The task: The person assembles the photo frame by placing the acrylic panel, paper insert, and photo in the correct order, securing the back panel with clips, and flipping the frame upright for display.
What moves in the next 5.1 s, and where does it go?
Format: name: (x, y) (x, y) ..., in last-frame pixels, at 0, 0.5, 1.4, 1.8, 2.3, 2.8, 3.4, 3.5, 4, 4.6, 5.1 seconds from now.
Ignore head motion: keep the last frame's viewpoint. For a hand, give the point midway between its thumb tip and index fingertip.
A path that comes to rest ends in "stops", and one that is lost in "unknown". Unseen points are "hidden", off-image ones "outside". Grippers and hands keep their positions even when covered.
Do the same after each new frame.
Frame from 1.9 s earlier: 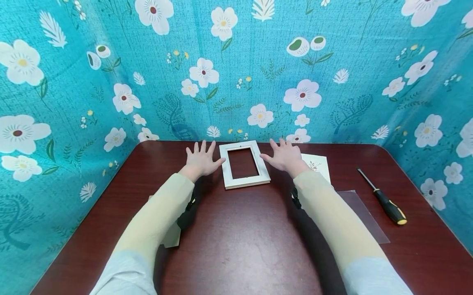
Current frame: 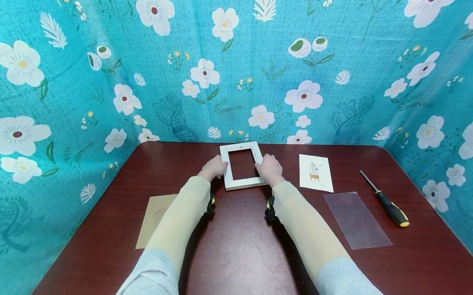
white photo frame: (244, 165) (244, 165) (240, 164) (242, 166) (253, 173) (263, 187) (271, 197) (271, 198) (270, 202) stops
left hand: (226, 160) (227, 160) (224, 163) (225, 165) (234, 171) (243, 177) (251, 184) (251, 185) (251, 188) stops
right hand: (264, 163) (264, 163) (262, 161) (265, 161) (275, 166) (285, 176) (293, 186) (292, 187) (289, 191) stops

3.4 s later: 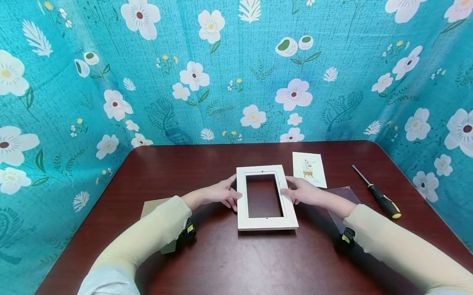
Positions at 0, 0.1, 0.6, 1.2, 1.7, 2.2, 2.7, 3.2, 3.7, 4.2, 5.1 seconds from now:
right hand: (286, 184) (286, 185) (283, 189) (282, 191) (284, 190) (283, 190) (283, 190) (284, 190) (284, 190) (309, 193) (359, 218)

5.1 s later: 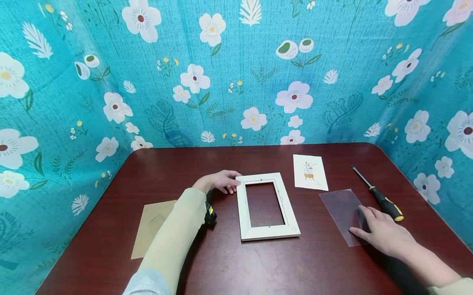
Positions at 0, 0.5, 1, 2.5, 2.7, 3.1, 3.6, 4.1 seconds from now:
clear acrylic panel: (351, 216) (350, 217) (351, 220) hidden (352, 222) (352, 217) (339, 196) (314, 187)

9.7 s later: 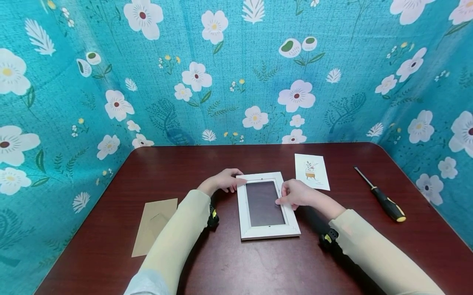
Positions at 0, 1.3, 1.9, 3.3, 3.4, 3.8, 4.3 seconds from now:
right hand: (285, 201) (285, 199) (297, 187) (327, 174) stops

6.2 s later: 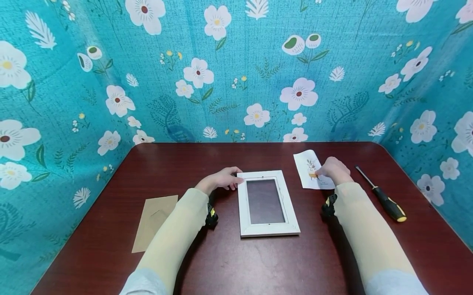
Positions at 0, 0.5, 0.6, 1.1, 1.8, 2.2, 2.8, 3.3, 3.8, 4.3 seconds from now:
paper print with deer illustration: (313, 170) (315, 169) (316, 169) (319, 168) (313, 164) (309, 164) (303, 171) (297, 179) (292, 188) (290, 190)
right hand: (325, 173) (329, 173) (330, 171) (337, 165) (328, 156) (323, 158) (316, 165) (308, 174) (302, 184) (297, 185)

